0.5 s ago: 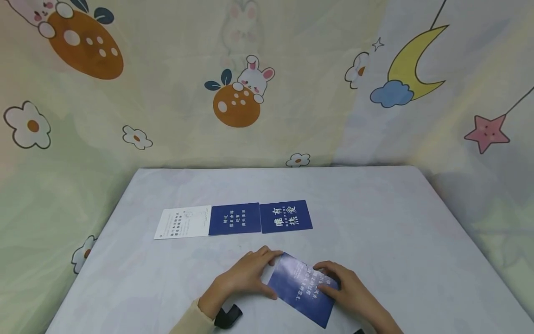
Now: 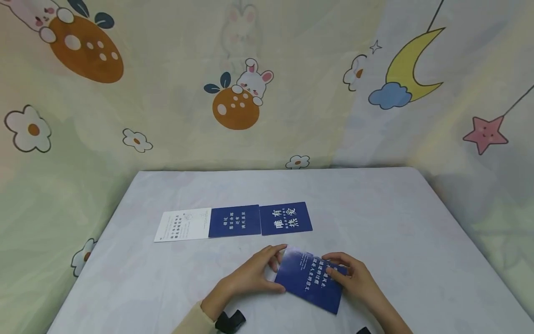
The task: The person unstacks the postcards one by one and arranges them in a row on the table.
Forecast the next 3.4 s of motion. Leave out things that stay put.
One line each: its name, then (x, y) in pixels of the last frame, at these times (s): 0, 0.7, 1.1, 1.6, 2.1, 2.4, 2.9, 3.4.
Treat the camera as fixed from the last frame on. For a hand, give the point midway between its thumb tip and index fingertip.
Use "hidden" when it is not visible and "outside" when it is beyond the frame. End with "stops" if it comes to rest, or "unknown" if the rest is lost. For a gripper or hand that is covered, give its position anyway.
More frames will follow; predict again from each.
blue postcard with small white text: (310, 279) (320, 257) (331, 244) (333, 225) (336, 222) (336, 217) stops
left hand: (288, 268) (298, 253) (310, 246) (313, 229) (316, 225) stops
right hand: (326, 265) (341, 245) (357, 234) (355, 225) (359, 227) stops

